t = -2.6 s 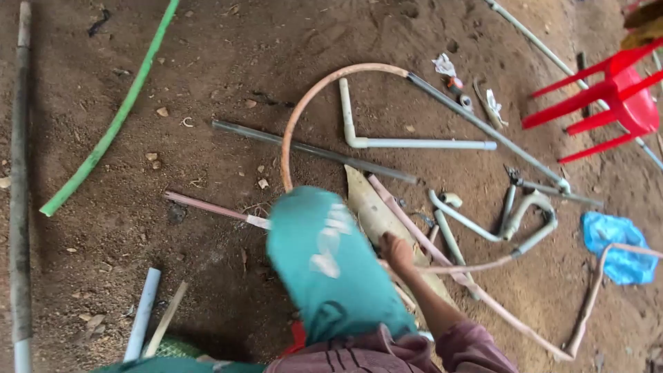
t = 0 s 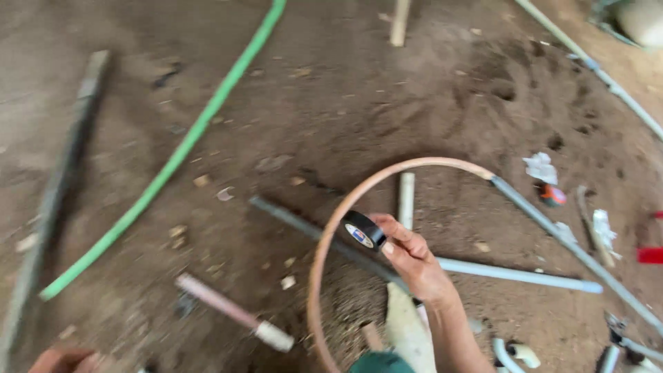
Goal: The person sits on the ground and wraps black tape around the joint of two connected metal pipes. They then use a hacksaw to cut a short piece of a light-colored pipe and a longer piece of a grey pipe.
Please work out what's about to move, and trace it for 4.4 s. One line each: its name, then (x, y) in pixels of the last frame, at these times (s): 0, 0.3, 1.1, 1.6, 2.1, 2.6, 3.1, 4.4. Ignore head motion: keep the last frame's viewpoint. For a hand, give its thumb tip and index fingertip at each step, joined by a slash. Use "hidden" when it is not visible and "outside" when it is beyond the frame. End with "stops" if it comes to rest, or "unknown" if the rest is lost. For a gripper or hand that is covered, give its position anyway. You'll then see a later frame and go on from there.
black tape roll: (364, 230) (255, 306) outside outside outside outside outside outside
long grey jointed pipe: (47, 223) (47, 223) (47, 223) (47, 223) (47, 223) (47, 223) outside outside
right hand: (380, 248)/(370, 237) (290, 281)/(293, 274) outside outside outside outside outside outside

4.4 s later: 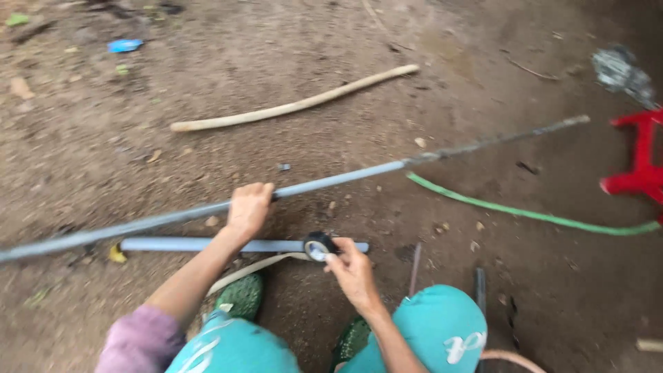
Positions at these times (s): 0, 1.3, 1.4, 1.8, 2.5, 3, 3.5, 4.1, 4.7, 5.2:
black tape roll: (319, 248) (291, 252) (291, 252) (290, 251) (289, 241) (292, 245) (293, 242) (295, 244) (290, 234) (290, 235)
left hand: (270, 198)/(266, 193) (290, 247)/(290, 248) (289, 247)/(288, 250) (291, 246)/(286, 250) (287, 244)/(290, 244) (290, 245)/(294, 230) (291, 245)/(289, 254) (294, 246)/(296, 247) (286, 238)/(293, 242) (287, 238)/(293, 242)
right hand: (329, 259)/(331, 241) (312, 244)/(306, 228) (310, 245)/(301, 232) (308, 239)/(305, 235) (305, 216)/(305, 219) (314, 207)/(311, 210) (314, 210)/(310, 215) (311, 184)/(305, 187) (281, 178)/(279, 177) (275, 185)/(277, 183)

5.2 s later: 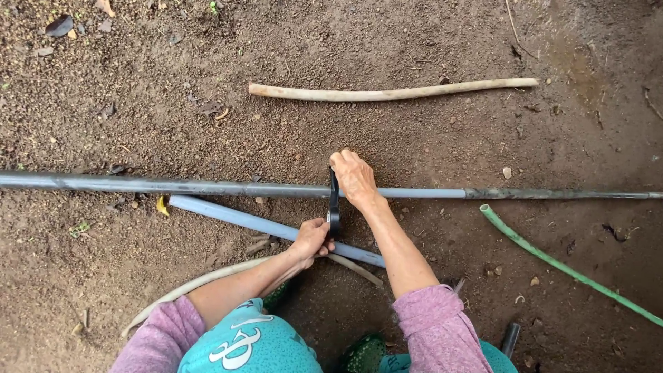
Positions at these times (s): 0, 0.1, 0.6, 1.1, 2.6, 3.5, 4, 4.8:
black tape roll: (334, 223) (334, 224) (339, 221) (340, 223) (346, 228) (365, 209) (368, 218) (361, 208)
long grey jointed pipe: (331, 191) (331, 191) (331, 191) (336, 197) (355, 202) (429, 251) (398, 223) (392, 218)
left hand: (330, 225)/(335, 230) (332, 224)/(335, 231) (337, 223)/(335, 231) (337, 223)/(331, 218) (343, 222)/(346, 202) (369, 207)/(372, 182) (377, 213)/(377, 207) (361, 221)/(354, 219)
right hand: (334, 166)/(335, 164) (333, 166)/(335, 165) (337, 169)/(333, 166) (341, 183)/(339, 181) (354, 185)/(354, 182) (415, 208)/(394, 171) (393, 183)/(377, 165) (381, 175)/(369, 158)

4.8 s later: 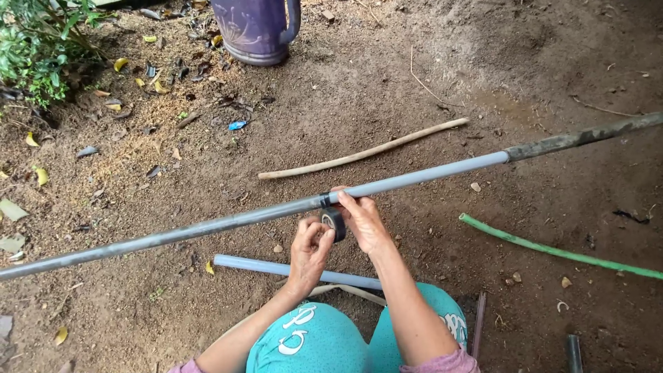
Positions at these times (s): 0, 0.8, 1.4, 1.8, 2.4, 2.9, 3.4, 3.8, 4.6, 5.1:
black tape roll: (333, 225) (339, 234) (340, 235) (338, 238) (327, 237) (334, 234) (339, 227) (333, 208) (341, 205) (340, 213)
long grey jointed pipe: (325, 200) (328, 201) (327, 202) (328, 202) (327, 200) (328, 201) (330, 201) (329, 202) (341, 212) (340, 222)
left hand: (334, 234)/(332, 236) (340, 245)/(341, 244) (341, 249)/(339, 246) (336, 250)/(336, 250) (321, 246)/(331, 249) (334, 248)/(333, 247) (342, 241)/(340, 235) (334, 224)/(335, 220) (326, 236)/(327, 229) (335, 206)/(340, 206)
right hand: (335, 195)/(333, 193) (338, 195)/(336, 192) (340, 195)/(339, 196) (341, 193)/(341, 195) (343, 192)/(338, 194) (343, 191)/(340, 198) (342, 193)/(341, 199) (341, 194)/(340, 200) (353, 204)/(352, 207) (353, 216)/(350, 219)

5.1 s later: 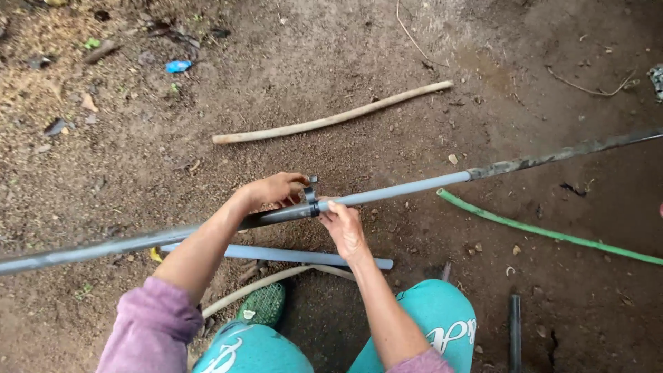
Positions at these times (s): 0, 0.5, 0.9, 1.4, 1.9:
black tape roll: (310, 196) (309, 209) (305, 205) (307, 194) (310, 196)
left hand: (303, 188)/(306, 183) (317, 203)/(313, 204) (319, 200)/(312, 194) (315, 194)/(312, 180) (319, 197)/(318, 182)

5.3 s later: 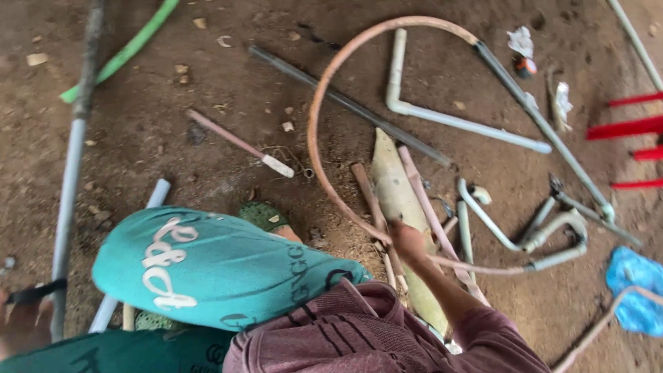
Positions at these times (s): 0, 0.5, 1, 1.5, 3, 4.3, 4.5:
black tape roll: (27, 295) (37, 301) (49, 294) (39, 298) (53, 298) (111, 296) (90, 309)
long grey jointed pipe: (62, 259) (66, 291) (72, 290) (60, 289) (74, 295) (79, 303) (79, 303)
hacksaw blade with white handle: (240, 143) (252, 155) (287, 152) (251, 65) (138, 204) (120, 237) (115, 238)
left hand: outside/(4, 283) (6, 310)/(13, 299) (16, 302)/(20, 290) (23, 298)/(6, 287) (42, 291)/(33, 293) (148, 297)/(119, 286) (101, 304)/(88, 295)
right hand: (390, 228)/(393, 232) (288, 188)/(299, 179) (317, 180)/(320, 176) (270, 127)/(261, 114) (195, 196)/(201, 188) (173, 219)/(184, 220) (173, 222)/(178, 221)

